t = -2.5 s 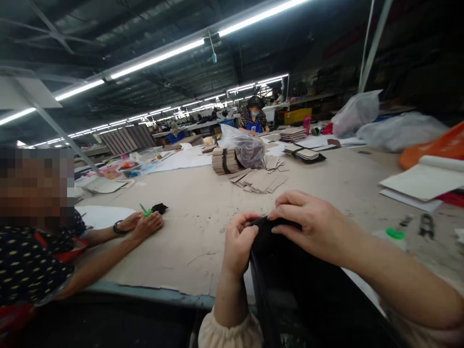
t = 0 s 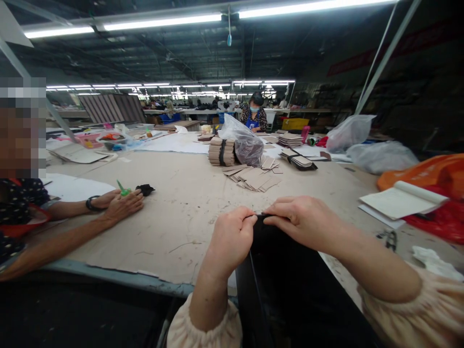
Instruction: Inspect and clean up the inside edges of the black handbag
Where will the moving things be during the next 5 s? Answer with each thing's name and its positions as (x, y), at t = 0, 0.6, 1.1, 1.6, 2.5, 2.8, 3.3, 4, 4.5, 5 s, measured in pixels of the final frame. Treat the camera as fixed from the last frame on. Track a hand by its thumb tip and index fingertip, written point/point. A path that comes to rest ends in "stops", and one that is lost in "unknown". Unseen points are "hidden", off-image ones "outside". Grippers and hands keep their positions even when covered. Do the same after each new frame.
black handbag: (290, 290) (291, 286) (291, 286) (289, 286) (295, 304) (293, 301) (291, 315) (293, 311) (294, 293) (299, 299)
left hand: (254, 217)/(261, 225) (254, 227)/(257, 219) (254, 227)/(256, 221) (250, 225)/(259, 215) (288, 226)/(273, 215) (279, 212)/(264, 215) (293, 216)/(280, 213) (287, 218)/(280, 219) (283, 216)/(273, 215) (259, 209)/(245, 200)
right hand: (267, 222)/(266, 221) (264, 214)/(267, 218) (256, 214)/(257, 219) (278, 216)/(281, 220) (332, 246)/(307, 236) (332, 257)/(307, 242) (345, 280)/(313, 254) (356, 313)/(329, 276) (350, 276)/(335, 274) (337, 275)/(333, 283)

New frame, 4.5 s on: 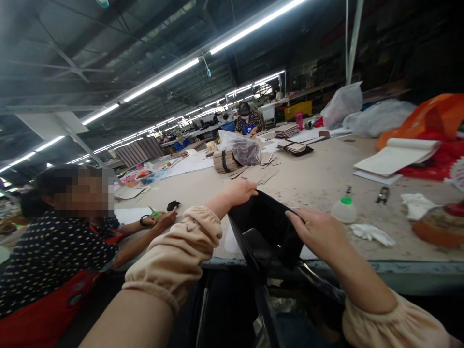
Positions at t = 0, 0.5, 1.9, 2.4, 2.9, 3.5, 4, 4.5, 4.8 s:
black handbag: (267, 237) (264, 236) (262, 238) (255, 247) (196, 265) (199, 272) (199, 272) (218, 254) (230, 226)
left hand: (256, 193)/(252, 196) (234, 191)/(229, 189) (211, 209)/(218, 215) unknown
right hand: (288, 215)/(289, 219) (281, 216)/(286, 224) (281, 227)/(280, 204) (269, 255)/(286, 226) outside (240, 284)/(248, 274) (225, 293)/(227, 288) (244, 292)/(243, 299) (233, 273)/(236, 275)

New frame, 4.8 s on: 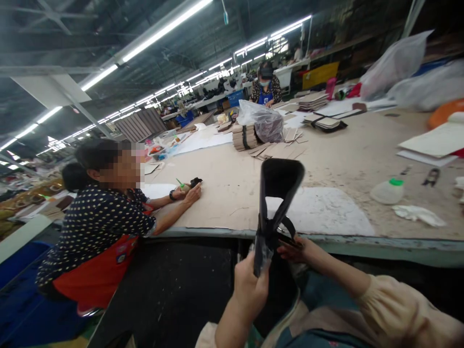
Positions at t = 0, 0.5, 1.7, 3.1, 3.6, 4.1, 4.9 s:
black handbag: (278, 203) (275, 233) (278, 230) (265, 219) (264, 222) (254, 207) (270, 220)
left hand: (266, 263)/(268, 259) (285, 295)/(284, 293) (287, 292)/(286, 296) (258, 279)/(256, 280) unknown
right hand: (282, 243)/(279, 244) (329, 251)/(322, 235) (311, 261)/(327, 277) (292, 242)/(268, 239) (284, 190)/(266, 180) (297, 202)/(281, 205) (281, 247)/(274, 231)

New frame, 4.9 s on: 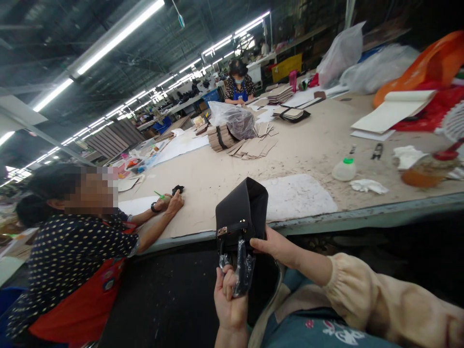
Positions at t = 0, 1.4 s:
left hand: (223, 269)/(221, 276) (227, 275)/(230, 278)
right hand: (249, 242)/(246, 227) (261, 214)/(264, 223)

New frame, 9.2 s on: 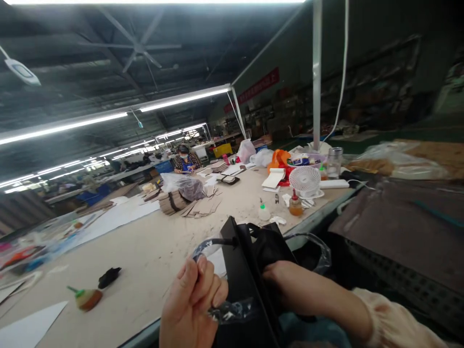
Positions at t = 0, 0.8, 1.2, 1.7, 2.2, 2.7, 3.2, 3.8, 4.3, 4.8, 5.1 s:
black handbag: (257, 276) (231, 259) (224, 236) (203, 223) (205, 246) (204, 246) (207, 253) stops
left hand: (194, 259)/(203, 276) (158, 240)/(160, 245) (161, 227)/(165, 231) (166, 248)/(167, 248) (181, 261)/(177, 251) (189, 250)/(187, 247) (185, 258)/(186, 257) (186, 256)/(187, 251) stops
right hand: (269, 283)/(262, 286) (263, 204)/(261, 208) (253, 183)/(253, 187) (198, 282)/(194, 284) (199, 332)/(190, 341) (204, 254)/(203, 255) (196, 247)/(198, 246) (193, 247)/(198, 247) (193, 248)/(181, 250) (186, 251)/(183, 252) (186, 249)/(188, 252)

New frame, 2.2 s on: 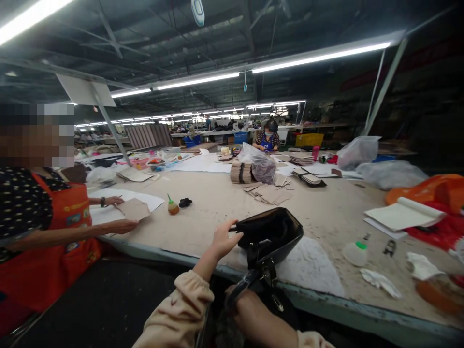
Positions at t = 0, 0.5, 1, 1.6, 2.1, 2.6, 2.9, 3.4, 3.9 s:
black handbag: (268, 239) (269, 239) (268, 248) (273, 249) stops
left hand: (239, 234)/(239, 223) (249, 229)/(247, 224) (245, 236)/(244, 234) (247, 235)/(248, 229) (247, 233)/(247, 230) (247, 233)/(249, 230) (247, 233)/(250, 230) (249, 231)/(252, 228) (247, 229)/(249, 228)
right hand: (234, 309)/(225, 308) (274, 255)/(271, 253) (261, 234)/(262, 235) (257, 232)/(261, 235) (258, 234)/(246, 227) (251, 233)/(247, 230) (252, 230)/(250, 232) (254, 228)/(255, 230) (258, 231)/(262, 229)

